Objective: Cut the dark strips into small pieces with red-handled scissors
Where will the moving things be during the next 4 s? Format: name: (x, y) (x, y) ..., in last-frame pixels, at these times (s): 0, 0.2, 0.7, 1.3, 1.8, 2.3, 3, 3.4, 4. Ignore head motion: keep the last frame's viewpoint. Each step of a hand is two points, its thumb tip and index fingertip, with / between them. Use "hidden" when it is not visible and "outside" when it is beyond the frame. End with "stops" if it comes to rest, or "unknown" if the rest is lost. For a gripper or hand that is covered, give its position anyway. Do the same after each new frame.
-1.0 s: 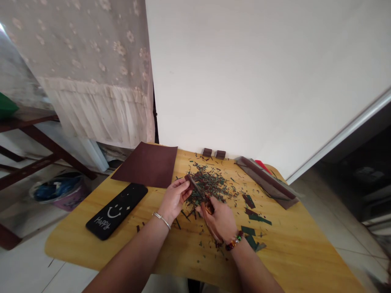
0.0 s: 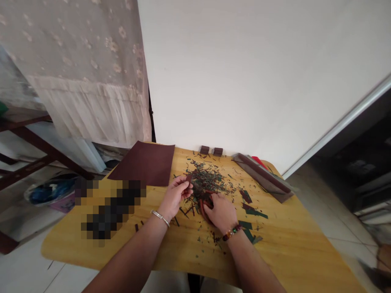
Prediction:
red-handled scissors: (203, 198) (204, 197) (212, 187) (219, 187) (221, 186) (208, 190) (207, 197) stops
small maroon rectangular piece: (189, 178) (194, 183) (201, 192) (203, 194) (205, 190) (191, 179) (189, 183) stops
left hand: (190, 182)/(188, 181) (194, 185)/(195, 181) (197, 192)/(203, 189) (203, 200)/(205, 191) (206, 193)/(201, 193) (193, 183)/(190, 183) (191, 184)/(189, 185) (192, 185)/(189, 185) (189, 183)/(185, 181)
right hand: (206, 201)/(210, 200) (205, 202)/(208, 201) (206, 194)/(213, 191) (210, 192)/(217, 191) (211, 190)/(217, 190) (202, 198)/(212, 195) (201, 205)/(210, 204) (202, 203)/(209, 206) (206, 201)/(212, 200)

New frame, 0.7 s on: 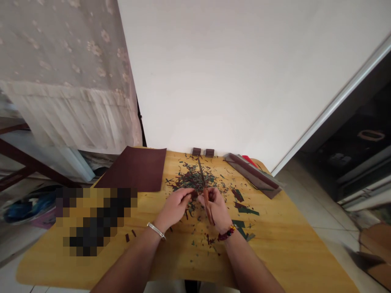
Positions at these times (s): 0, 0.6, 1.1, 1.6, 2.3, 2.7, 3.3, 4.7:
red-handled scissors: (205, 189) (211, 188) (213, 187) (200, 192) (199, 199) (199, 200) (199, 198) (201, 207)
small maroon rectangular piece: (194, 195) (196, 196) (197, 192) (183, 183) (181, 187) (181, 186) (180, 185) (193, 193)
left hand: (190, 195)/(196, 191) (196, 203)/(198, 194) (198, 196)/(194, 195) (185, 186)/(183, 187) (183, 188)/(181, 189) (184, 188)/(181, 189) (181, 186)/(177, 185) (189, 193)/(186, 194)
right hand: (199, 196)/(205, 193) (202, 194)/(210, 192) (203, 192)/(209, 191) (195, 201)/(205, 197) (194, 208)/(203, 207) (195, 206)/(202, 208) (199, 203)/(206, 202) (201, 195)/(200, 191)

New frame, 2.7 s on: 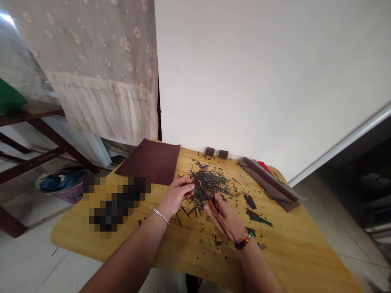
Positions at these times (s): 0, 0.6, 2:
small maroon rectangular piece: (193, 183) (192, 182) (204, 192)
right hand: (205, 205)/(213, 208) (209, 203)/(216, 203) (213, 195)/(211, 191)

